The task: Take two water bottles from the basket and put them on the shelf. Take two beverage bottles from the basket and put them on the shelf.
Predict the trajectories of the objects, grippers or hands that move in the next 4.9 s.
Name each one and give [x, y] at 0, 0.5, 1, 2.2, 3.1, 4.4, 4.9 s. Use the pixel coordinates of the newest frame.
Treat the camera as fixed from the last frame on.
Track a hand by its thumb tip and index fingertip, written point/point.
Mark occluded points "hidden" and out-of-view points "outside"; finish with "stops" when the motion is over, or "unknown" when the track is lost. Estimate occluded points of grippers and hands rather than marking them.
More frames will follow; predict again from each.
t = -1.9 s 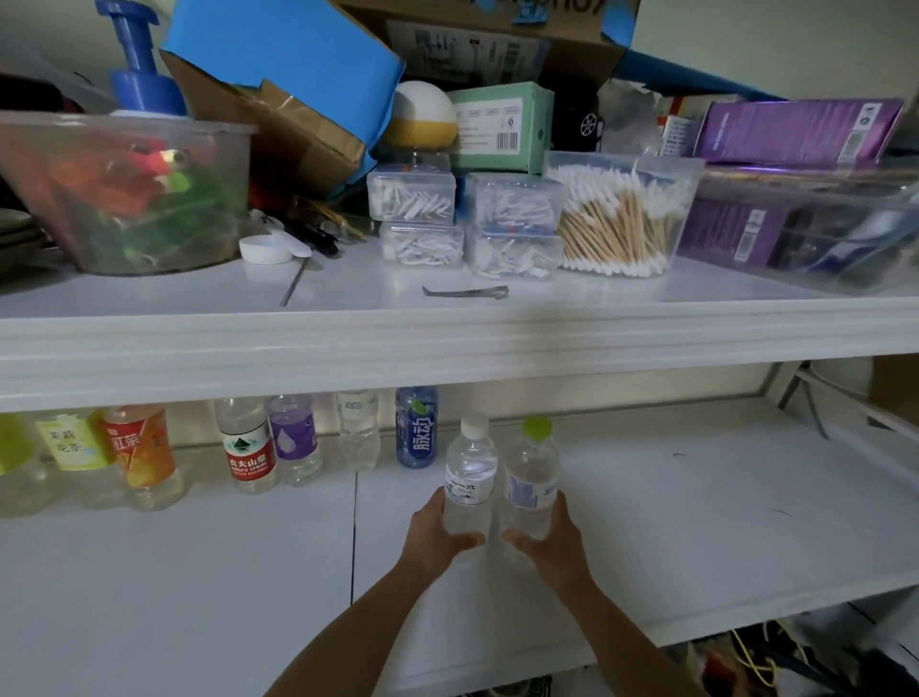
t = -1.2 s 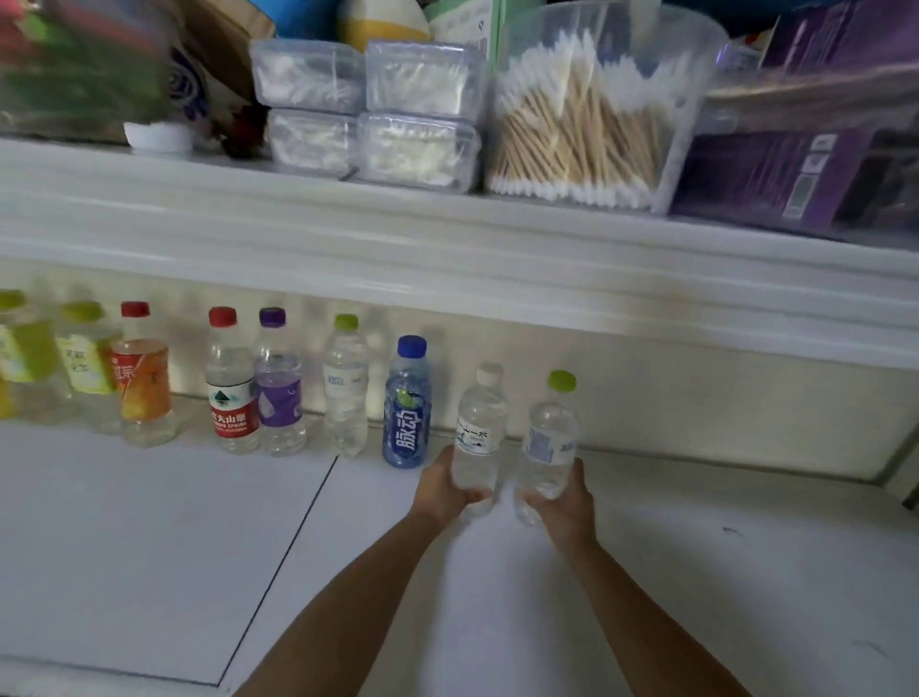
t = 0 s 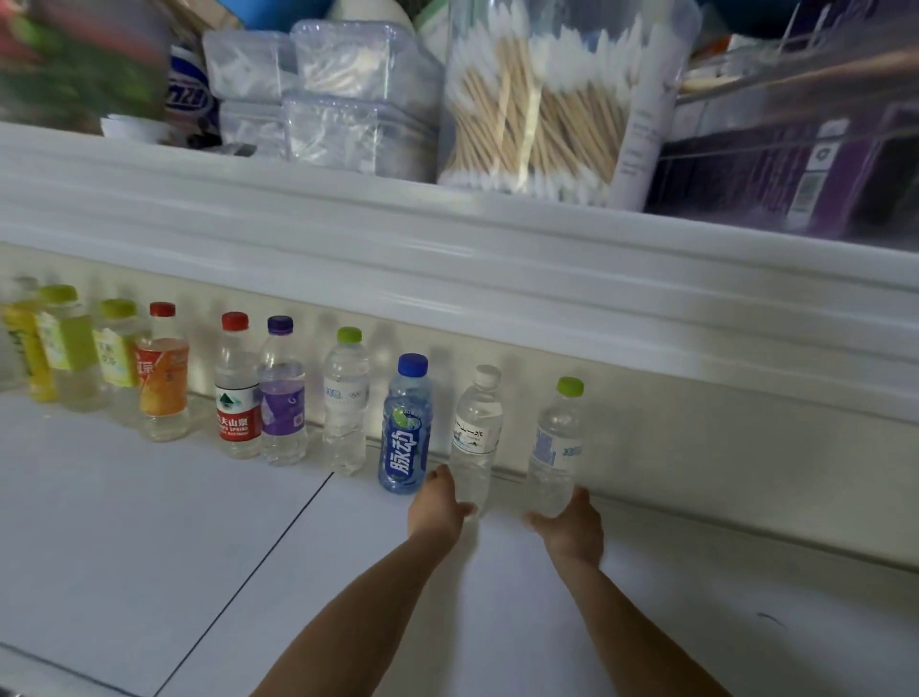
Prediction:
clear water bottle with green cap: [557, 448] [553, 436] [549, 428] [549, 428] [549, 428] hidden hidden
left hand: [472, 505]/[450, 476] [476, 494]/[447, 464] [485, 504]/[487, 476] [464, 502]/[473, 458] outside unknown
right hand: [523, 516]/[563, 499] [532, 500]/[571, 489] [523, 517]/[527, 471] [504, 514]/[516, 475] [65, 605]/[145, 499] unknown

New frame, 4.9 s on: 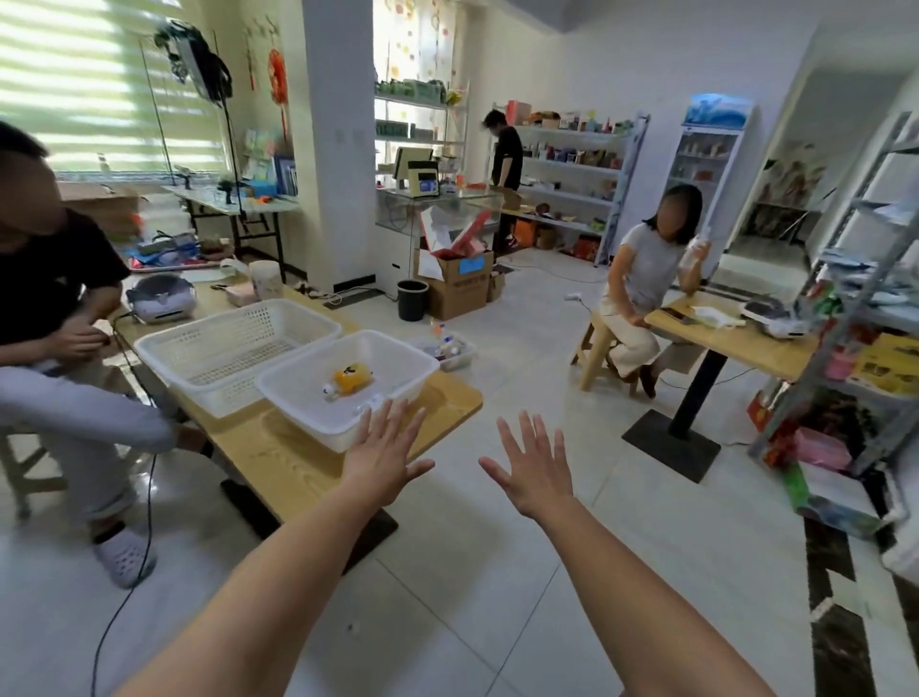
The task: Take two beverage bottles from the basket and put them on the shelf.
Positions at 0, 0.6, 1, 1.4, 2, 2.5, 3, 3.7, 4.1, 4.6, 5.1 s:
green-capped water bottle with pale label: hidden [380, 394] [380, 394] [380, 394] [380, 394] [379, 394] [363, 382] [342, 390] [341, 381] [352, 309] [434, 292]
small orange juice bottle: [349, 379] [349, 379] [349, 379] [349, 379] [349, 379] [346, 380] [359, 385] [365, 389] [365, 385] [378, 314] [474, 307]
left hand: [432, 455]/[420, 401] [381, 371]/[368, 338] [363, 358]/[350, 332] [340, 353]/[321, 329] [336, 397]/[313, 376] [360, 428]/[343, 427] [338, 391]/[333, 412] [349, 394]/[326, 419] [352, 396]/[329, 403] [360, 331]/[341, 321] [439, 312]/[440, 295]
right hand: [486, 457]/[502, 414] [422, 351]/[434, 334] [397, 334]/[405, 321] [369, 333]/[370, 314] [349, 370]/[340, 354] [359, 368]/[341, 360] [372, 389]/[368, 374] [360, 384]/[370, 390] [361, 383]/[369, 387] [376, 321]/[377, 318] [462, 313]/[474, 308]

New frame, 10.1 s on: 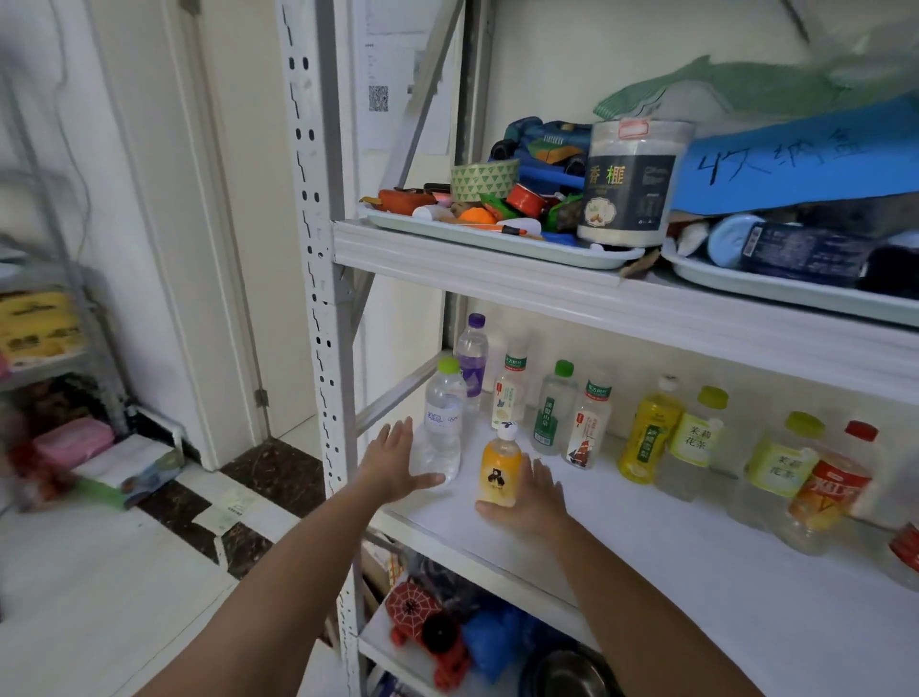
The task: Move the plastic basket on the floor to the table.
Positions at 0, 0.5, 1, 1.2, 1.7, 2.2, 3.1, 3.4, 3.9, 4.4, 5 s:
left hand: [445, 473]/[403, 414] [294, 620]/[226, 529] unknown
right hand: [473, 499]/[527, 449] [338, 636]/[375, 509] outside unknown

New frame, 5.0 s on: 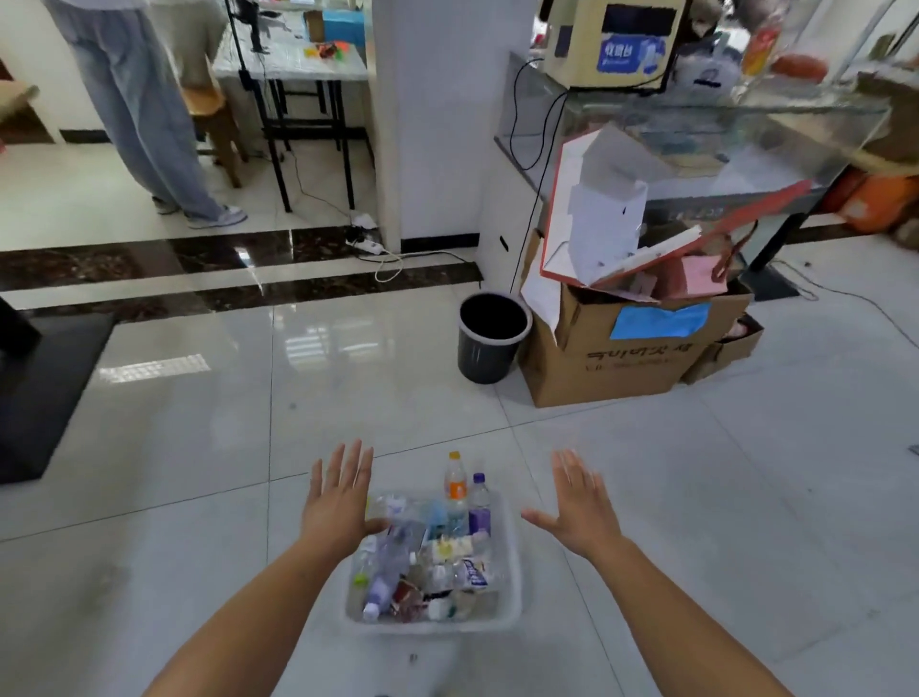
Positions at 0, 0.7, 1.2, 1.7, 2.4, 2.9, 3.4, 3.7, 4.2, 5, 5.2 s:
white plastic basket of bottles: [434, 563] [434, 563] [434, 563] [427, 562] [429, 546] [417, 494] [338, 499] [241, 553] outside hidden hidden
left hand: [392, 510]/[363, 441] [397, 530]/[384, 494] [381, 542]/[367, 515] [357, 538]/[347, 547] [350, 544]/[343, 540] [287, 472]/[282, 467] [72, 438]/[57, 505] outside unknown
right hand: [520, 506]/[557, 446] [475, 536]/[489, 509] [491, 537]/[516, 528] [504, 547]/[517, 549] [527, 538]/[527, 559] [565, 450]/[570, 472] [507, 367]/[524, 399] [410, 351]/[441, 381] [37, 418]/[142, 423] unknown

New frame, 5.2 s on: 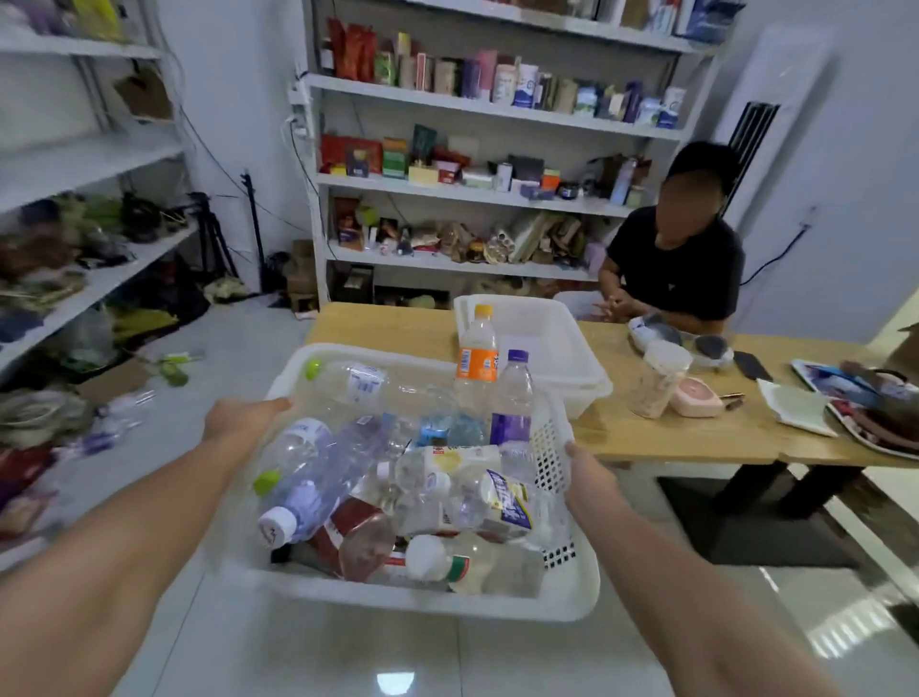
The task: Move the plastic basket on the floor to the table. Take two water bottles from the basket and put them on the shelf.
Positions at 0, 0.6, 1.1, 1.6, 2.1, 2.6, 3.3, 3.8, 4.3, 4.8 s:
white plastic basket of bottles: [409, 481] [276, 434] [297, 399] [318, 366] [348, 347] [358, 324] [375, 322] stops
purple-tinted water bottle with white cap: [330, 477] [330, 477] [330, 477] [330, 477] [330, 477] [330, 477] [330, 477] [330, 477] [369, 280] [370, 247]
clear bottle with blue and yellow label: [494, 502] [494, 502] [494, 502] [494, 502] [494, 502] [494, 502] [494, 502] [494, 502] [355, 330] [350, 321]
left hand: [294, 401]/[258, 421] [179, 348]/[149, 362] [243, 332]/[226, 338] [310, 307]/[297, 312] [359, 293]/[351, 297] [387, 278]/[380, 284] [411, 281]/[394, 280] [374, 281]/[392, 275] [350, 288]/[380, 272] [377, 234]/[392, 238]
right hand: [565, 439]/[572, 469] [407, 406]/[425, 438] [400, 391]/[411, 425] [397, 389]/[394, 425] [399, 376]/[390, 410] [386, 355]/[374, 383] [388, 360]/[371, 387] [360, 342]/[380, 340] [328, 336]/[360, 340] [322, 326]/[357, 330]

